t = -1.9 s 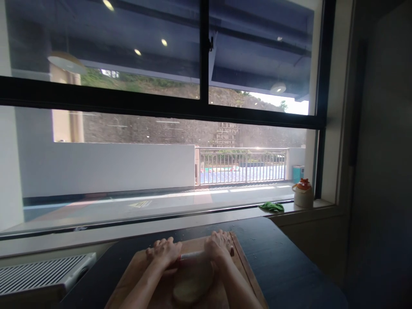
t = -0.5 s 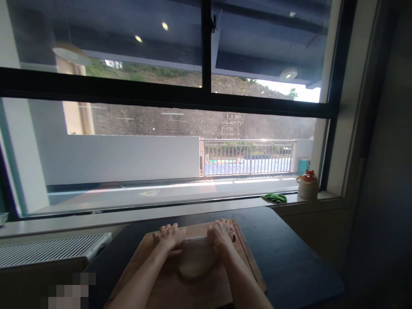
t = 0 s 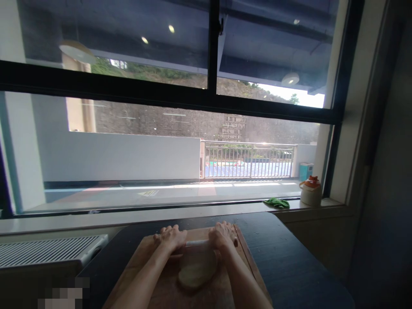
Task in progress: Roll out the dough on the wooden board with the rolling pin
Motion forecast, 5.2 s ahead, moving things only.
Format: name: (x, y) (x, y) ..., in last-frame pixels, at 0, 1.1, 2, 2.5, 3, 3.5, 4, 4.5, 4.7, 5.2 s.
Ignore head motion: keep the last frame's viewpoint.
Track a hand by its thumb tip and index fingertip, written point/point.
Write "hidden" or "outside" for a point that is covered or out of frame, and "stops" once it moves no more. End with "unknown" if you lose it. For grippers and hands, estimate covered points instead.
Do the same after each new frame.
rolling pin: (198, 243) (197, 245) (198, 244) (197, 247) (198, 245) (197, 248) (200, 246) (200, 249) (201, 251) (200, 245)
left hand: (183, 230)/(179, 231) (183, 231)/(179, 232) (183, 231)/(179, 232) (181, 233)/(178, 238) (183, 230)/(179, 231) (182, 234)/(178, 238) (185, 232)/(179, 234) (184, 236)/(178, 241) (184, 240)/(178, 245) (187, 230)/(181, 230)

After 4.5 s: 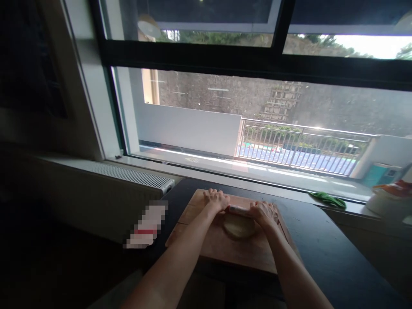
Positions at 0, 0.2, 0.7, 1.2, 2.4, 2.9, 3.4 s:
rolling pin: (239, 209) (240, 211) (238, 206) (238, 210) (243, 224) (253, 224) (249, 224)
left hand: (227, 195)/(221, 198) (228, 198)/(222, 200) (229, 192)/(223, 190) (227, 204)/(226, 205) (234, 201)/(235, 205) (253, 199)/(248, 202) (249, 202)/(245, 208)
right hand: (254, 202)/(255, 208) (256, 204)/(256, 210) (253, 197)/(255, 201) (255, 206)/(255, 212) (258, 242)/(254, 224) (263, 239)/(260, 232) (257, 244)/(254, 230)

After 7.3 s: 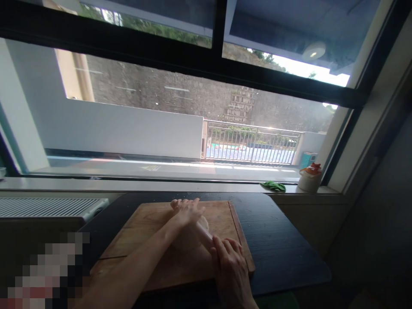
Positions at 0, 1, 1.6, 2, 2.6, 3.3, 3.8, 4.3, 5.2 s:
rolling pin: (204, 234) (198, 226) (197, 222) (200, 238) (199, 225) (195, 225) (192, 229) (197, 230) (197, 230)
right hand: (216, 250)/(212, 238) (217, 222)/(215, 229) (215, 209)/(213, 215) (218, 232)/(216, 233) (213, 211)/(213, 217) (213, 219)/(215, 228) (208, 223)/(212, 228) (208, 237)/(213, 238) (208, 244)/(210, 239)

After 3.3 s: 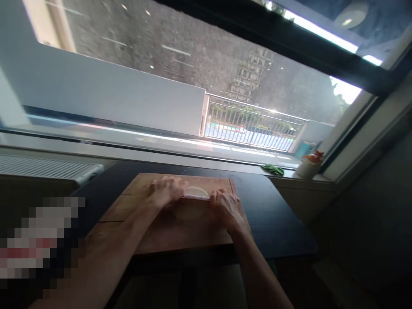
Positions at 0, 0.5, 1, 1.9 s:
right hand: (215, 193)/(216, 202) (211, 197)/(213, 202) (210, 210)/(214, 211) (210, 215)/(212, 211)

